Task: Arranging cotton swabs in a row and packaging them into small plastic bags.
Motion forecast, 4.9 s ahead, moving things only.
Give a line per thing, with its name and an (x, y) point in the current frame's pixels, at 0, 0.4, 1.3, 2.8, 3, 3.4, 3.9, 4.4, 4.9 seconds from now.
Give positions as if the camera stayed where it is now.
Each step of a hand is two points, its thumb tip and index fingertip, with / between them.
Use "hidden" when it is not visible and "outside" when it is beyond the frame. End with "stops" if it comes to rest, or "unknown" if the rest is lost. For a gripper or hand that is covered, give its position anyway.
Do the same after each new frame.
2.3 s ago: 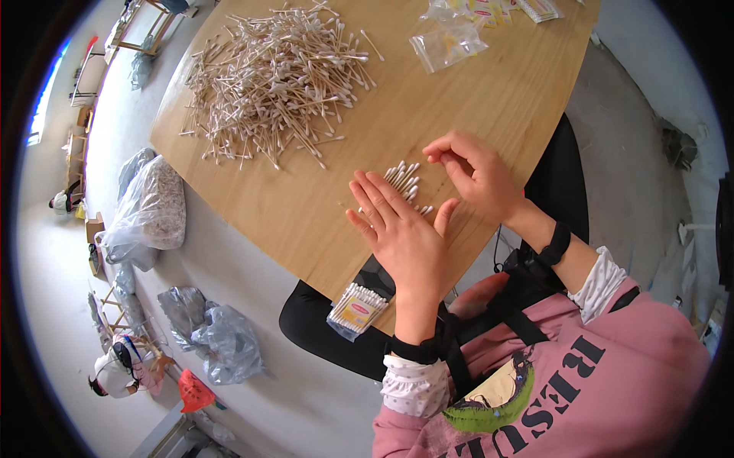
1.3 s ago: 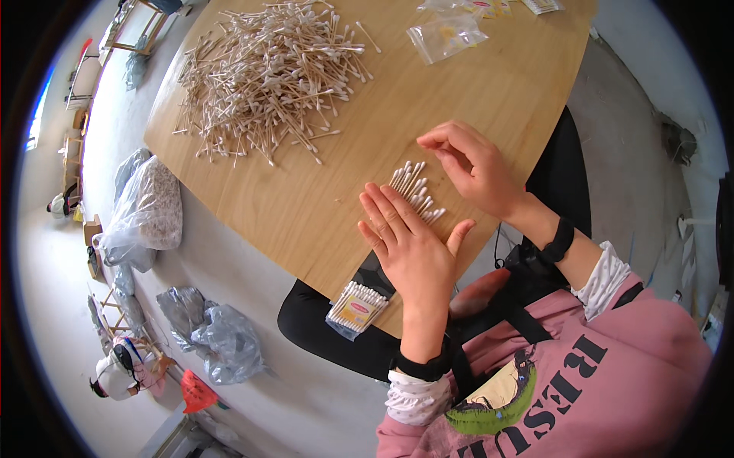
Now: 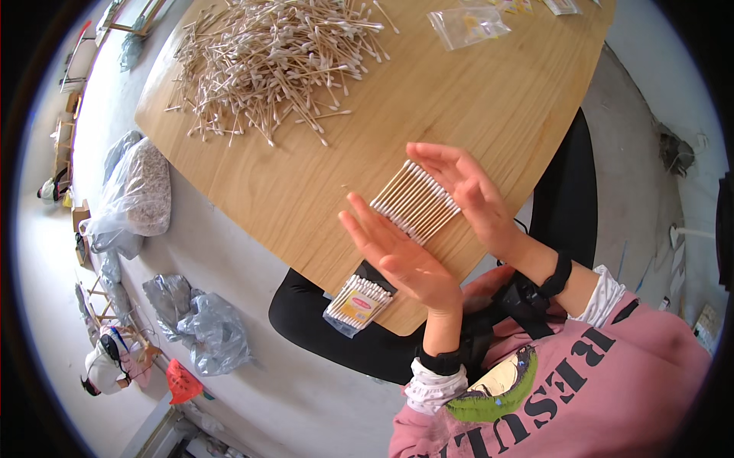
left hand: (372, 267)/(342, 211) (362, 268)/(333, 214) (381, 268)/(320, 226) (339, 263)/(314, 211) (345, 250)/(324, 193) (370, 258)/(329, 204) (358, 244)/(329, 192) (332, 252)/(324, 195) (347, 245)/(332, 186)
right hand: (475, 185)/(421, 145) (479, 160)/(416, 131) (511, 131)/(443, 109) (447, 157)/(392, 125) (442, 164)/(388, 135) (443, 177)/(397, 139) (433, 170)/(396, 140) (443, 152)/(400, 132) (457, 157)/(404, 135)

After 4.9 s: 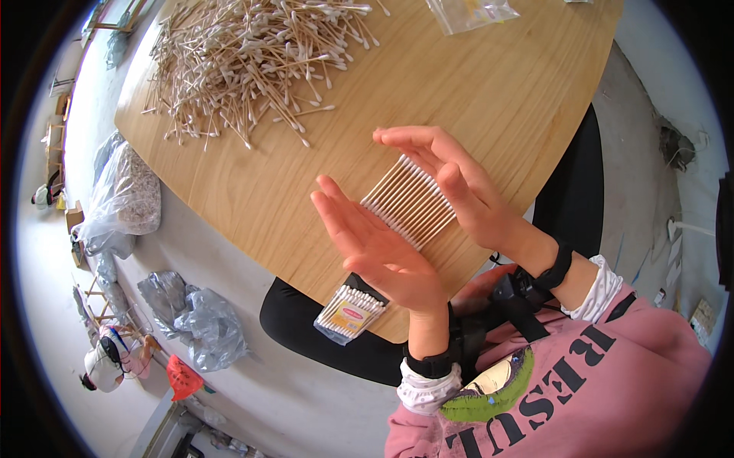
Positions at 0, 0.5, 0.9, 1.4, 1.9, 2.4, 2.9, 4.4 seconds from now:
left hand: (329, 266)/(312, 194) (324, 284)/(301, 218) (465, 214)/(343, 192) (480, 214)/(376, 177) (475, 210)/(373, 175) (474, 209)/(374, 174) (472, 206)/(375, 173) (465, 206)/(369, 176)
right hand: (453, 167)/(391, 135) (480, 171)/(404, 125) (513, 128)/(439, 99) (512, 135)/(501, 106) (602, 167)/(599, 162) (607, 167)/(603, 162) (471, 211)/(477, 201) (527, 152)/(521, 138)

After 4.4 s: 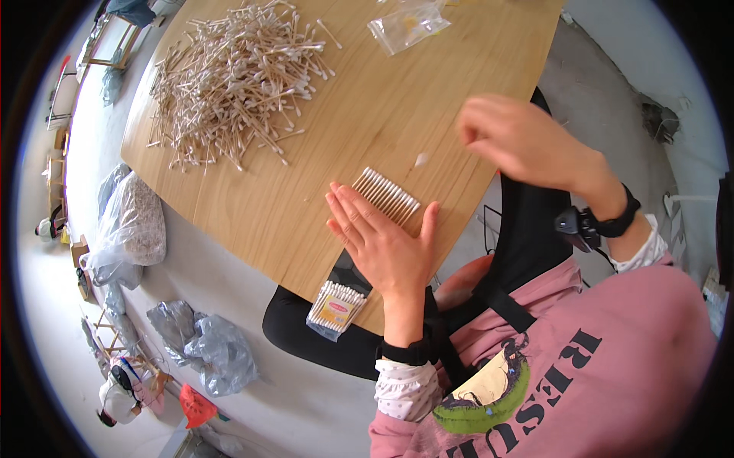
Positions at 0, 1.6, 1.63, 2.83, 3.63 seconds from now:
left hand: (434, 204)/(342, 187) (305, 272)/(280, 223) (305, 270)/(282, 221) (449, 210)/(365, 190) (305, 216)/(301, 213)
right hand: (476, 144)/(469, 133) (407, 152)/(365, 126) (403, 150)/(361, 127) (301, 133)/(291, 125) (360, 149)/(362, 148)

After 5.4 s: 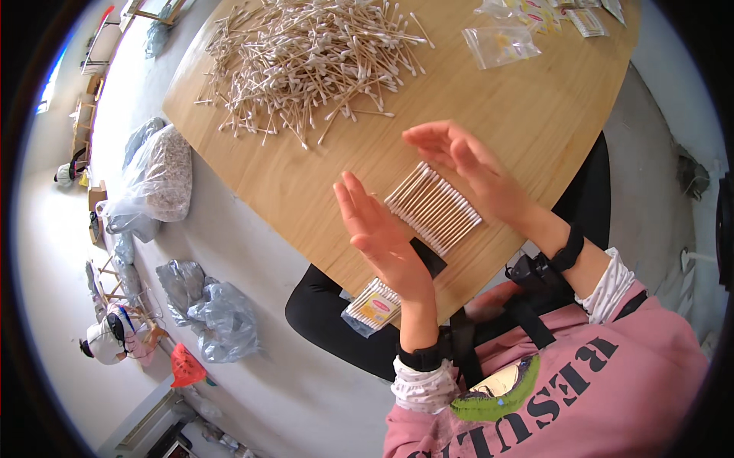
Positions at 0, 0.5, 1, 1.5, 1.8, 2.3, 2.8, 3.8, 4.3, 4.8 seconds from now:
left hand: (348, 237)/(339, 181) (482, 219)/(403, 175) (346, 252)/(331, 198) unknown
right hand: (461, 135)/(412, 135) (485, 136)/(431, 130) (482, 136)/(421, 129) (473, 149)/(414, 140) (479, 147)/(417, 141) (496, 126)/(481, 117) (477, 235)/(483, 177) (489, 197)/(451, 148) (458, 144)/(410, 121) (399, 114)/(396, 107)

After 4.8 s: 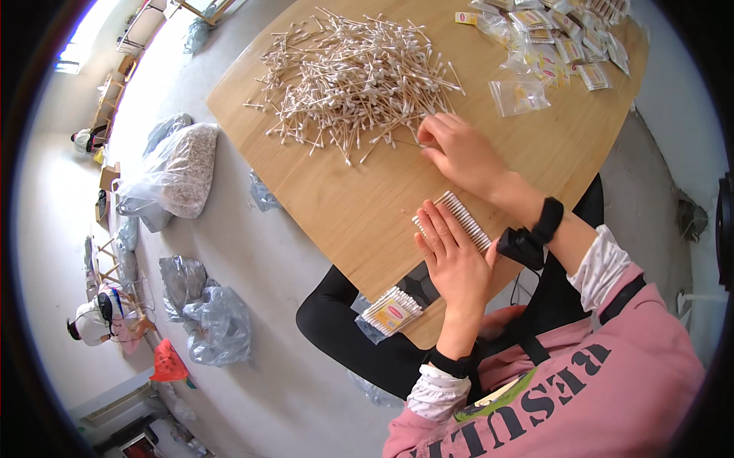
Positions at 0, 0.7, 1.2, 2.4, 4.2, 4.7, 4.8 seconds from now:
right hand: (430, 147)/(428, 140) (455, 179)/(448, 173) (479, 180)/(441, 173) (605, 154)/(614, 152) (607, 155)/(613, 158) unknown

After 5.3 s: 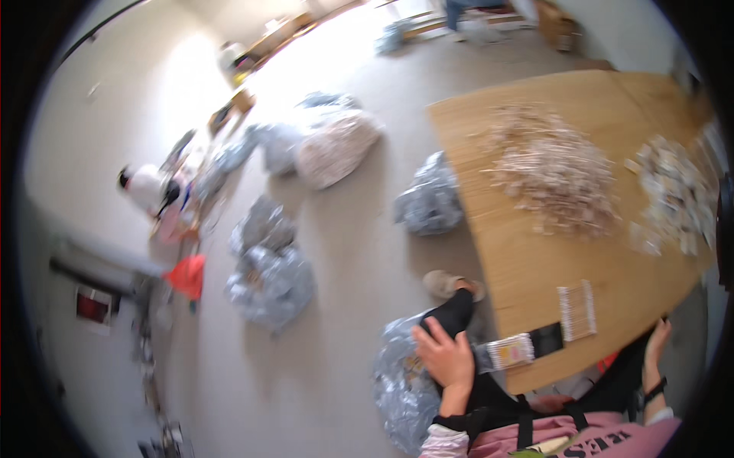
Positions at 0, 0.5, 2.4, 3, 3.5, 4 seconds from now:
left hand: (458, 335)/(422, 324) (528, 384)/(518, 353) unknown
right hand: (660, 317)/(664, 315) (647, 313)/(655, 294) (591, 326)/(589, 328) (589, 324)/(588, 325) (592, 315)/(586, 318) (593, 313)/(585, 314)

